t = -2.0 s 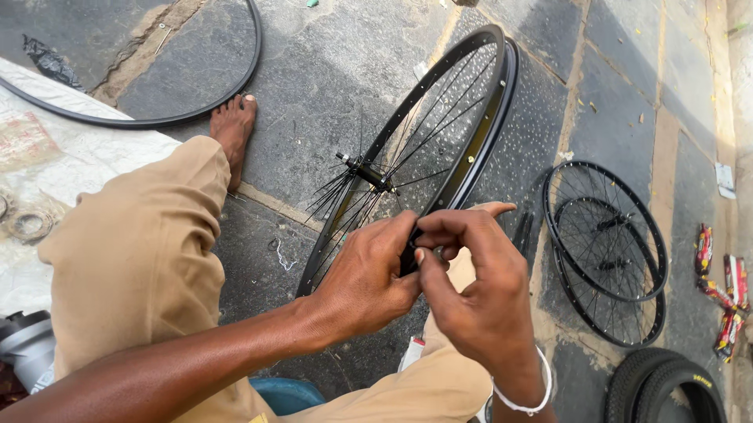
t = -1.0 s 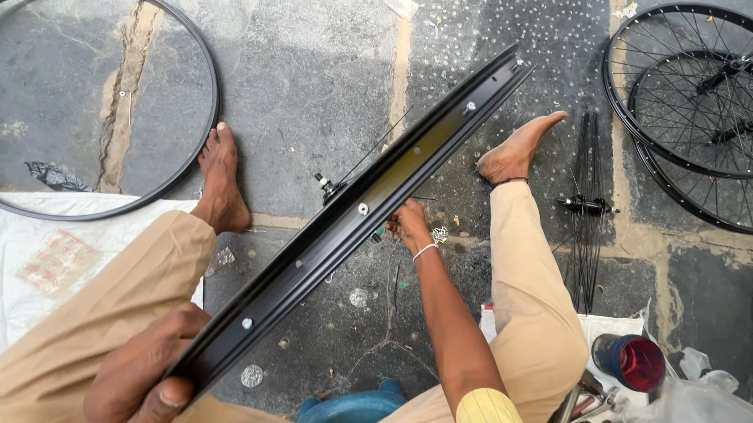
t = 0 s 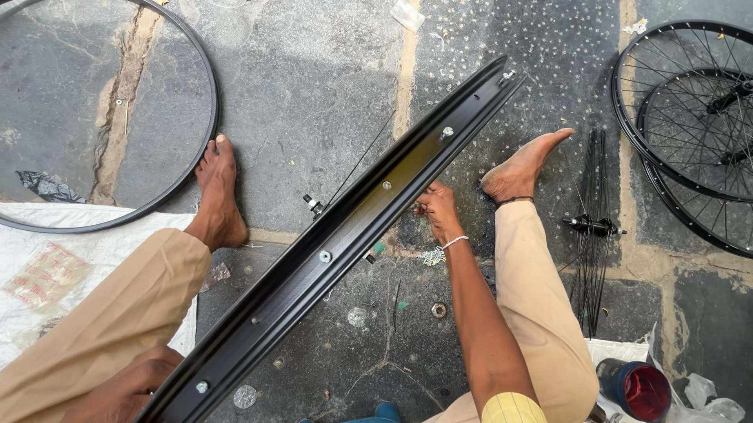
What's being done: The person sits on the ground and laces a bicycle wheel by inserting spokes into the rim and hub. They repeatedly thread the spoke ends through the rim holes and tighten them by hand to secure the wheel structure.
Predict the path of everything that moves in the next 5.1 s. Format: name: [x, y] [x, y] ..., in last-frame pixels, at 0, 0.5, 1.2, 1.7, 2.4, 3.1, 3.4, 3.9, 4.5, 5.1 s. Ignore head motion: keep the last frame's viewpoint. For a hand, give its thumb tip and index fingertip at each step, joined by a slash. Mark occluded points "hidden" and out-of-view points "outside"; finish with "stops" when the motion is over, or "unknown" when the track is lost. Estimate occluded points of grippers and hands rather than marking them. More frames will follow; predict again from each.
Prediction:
black bicycle wheel with loose spokes: [339, 235] [345, 247] [375, 222] [379, 226] [391, 241] [390, 236] [390, 232] [384, 232] [361, 212] [360, 190]
left hand: [230, 147]/[219, 141] [179, 408]/[191, 395] [220, 309]/[230, 308] [213, 314]/[218, 314] [244, 349]/[246, 284] [254, 352]/[254, 282] [260, 347]/[256, 279] [251, 347]/[251, 282] [306, 326]/[275, 300] [340, 329]/[305, 307]
right hand: [415, 194]/[413, 188] [440, 163]/[439, 158] [285, 301]/[286, 293] [286, 296]/[290, 287] [276, 360]/[264, 312] [262, 340]/[246, 315] [267, 334]/[251, 313] [264, 328]/[243, 308] [340, 273]/[352, 260] [278, 204]/[294, 203]

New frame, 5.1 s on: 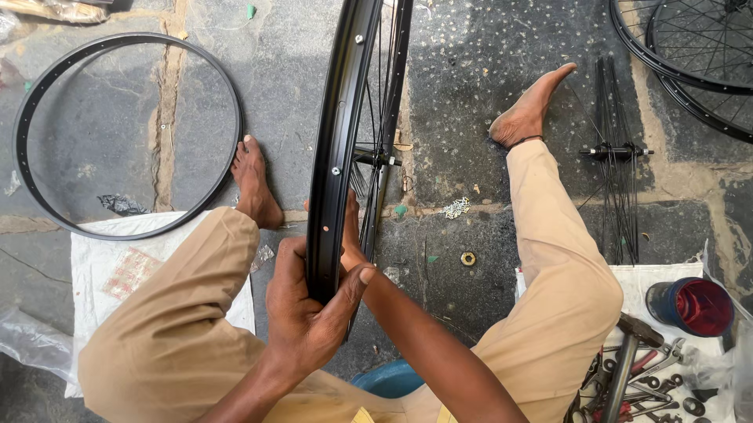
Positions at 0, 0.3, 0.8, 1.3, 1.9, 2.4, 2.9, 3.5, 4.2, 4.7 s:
black bicycle wheel with loose spokes: [359, 153] [361, 145] [360, 148] [351, 153] [341, 151] [312, 149] [320, 132] [324, 168] [307, 184] [326, 185]
left hand: [364, 270]/[333, 257] [368, 273]/[337, 257] [358, 274]/[325, 256] [354, 263]/[330, 245] [355, 283]/[330, 229] [339, 263]/[293, 237] [345, 263]/[312, 237] [392, 250]/[365, 246] [388, 247]/[368, 239] [306, 246]/[301, 209]
right hand: [311, 200]/[325, 198] [306, 164]/[295, 166] [373, 206]/[378, 195] [374, 208]/[381, 211] [357, 239]/[344, 220] [473, 211]/[478, 205] [460, 202]/[456, 196] [454, 153]/[443, 145] [361, 248]/[341, 203] [342, 221]/[318, 224]

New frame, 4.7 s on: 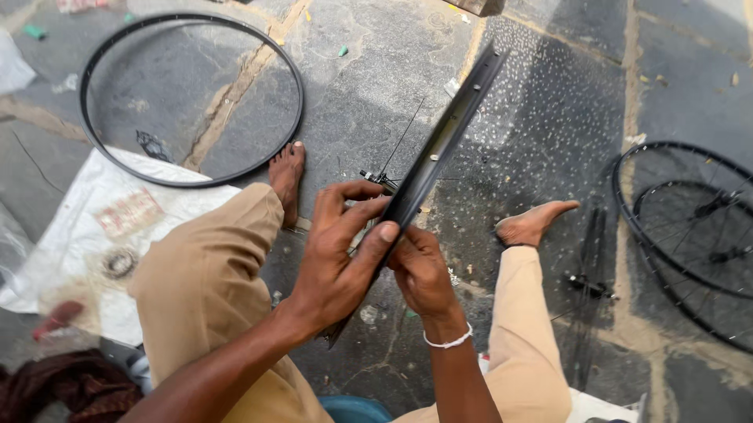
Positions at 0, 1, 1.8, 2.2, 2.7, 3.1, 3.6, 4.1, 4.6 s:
black bicycle wheel with loose spokes: [412, 194] [464, 191] [454, 191] [413, 174] [431, 164] [435, 165] [431, 188] [423, 193] [408, 188]
left hand: [391, 231]/[391, 203] [355, 227]/[361, 197] [346, 230]/[351, 199] [353, 317]/[336, 229] [397, 254]/[381, 218] [433, 284]/[417, 251] [451, 282]/[445, 230] [453, 291]/[453, 252] [458, 288]/[454, 249]
right hand: [400, 229]/[378, 223] [390, 252]/[378, 214] [364, 257]/[369, 211] [485, 249]/[488, 246] [456, 279]/[459, 269] [445, 283]/[449, 273] [440, 285]/[451, 284] [511, 227]/[508, 221] [458, 248]/[450, 206]

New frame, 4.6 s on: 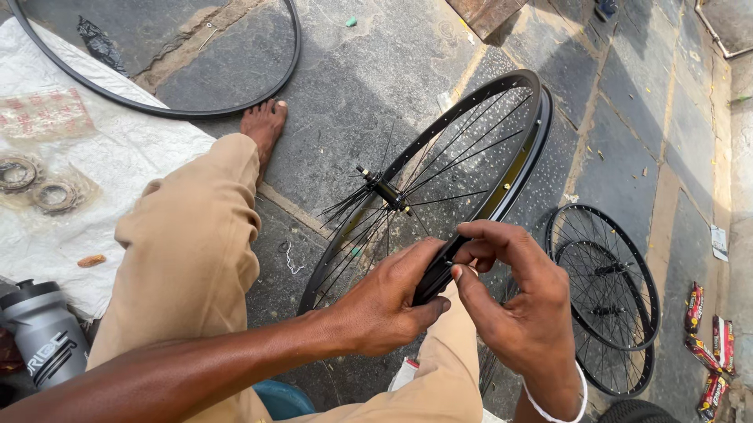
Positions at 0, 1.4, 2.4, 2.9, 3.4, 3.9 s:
black bicycle wheel with loose spokes: [421, 197] [433, 198] [433, 199] [429, 202] [432, 202] [501, 225]
left hand: [447, 309]/[449, 269] [298, 240]/[292, 204] [297, 240]/[293, 205] [299, 245]/[298, 209] [296, 245]/[293, 208] [454, 232]/[465, 173]
right hand: [460, 271]/[466, 229] [352, 262]/[337, 227] [350, 265]/[346, 225] [329, 262]/[332, 231] [347, 278]/[344, 226] [346, 269]/[361, 233]

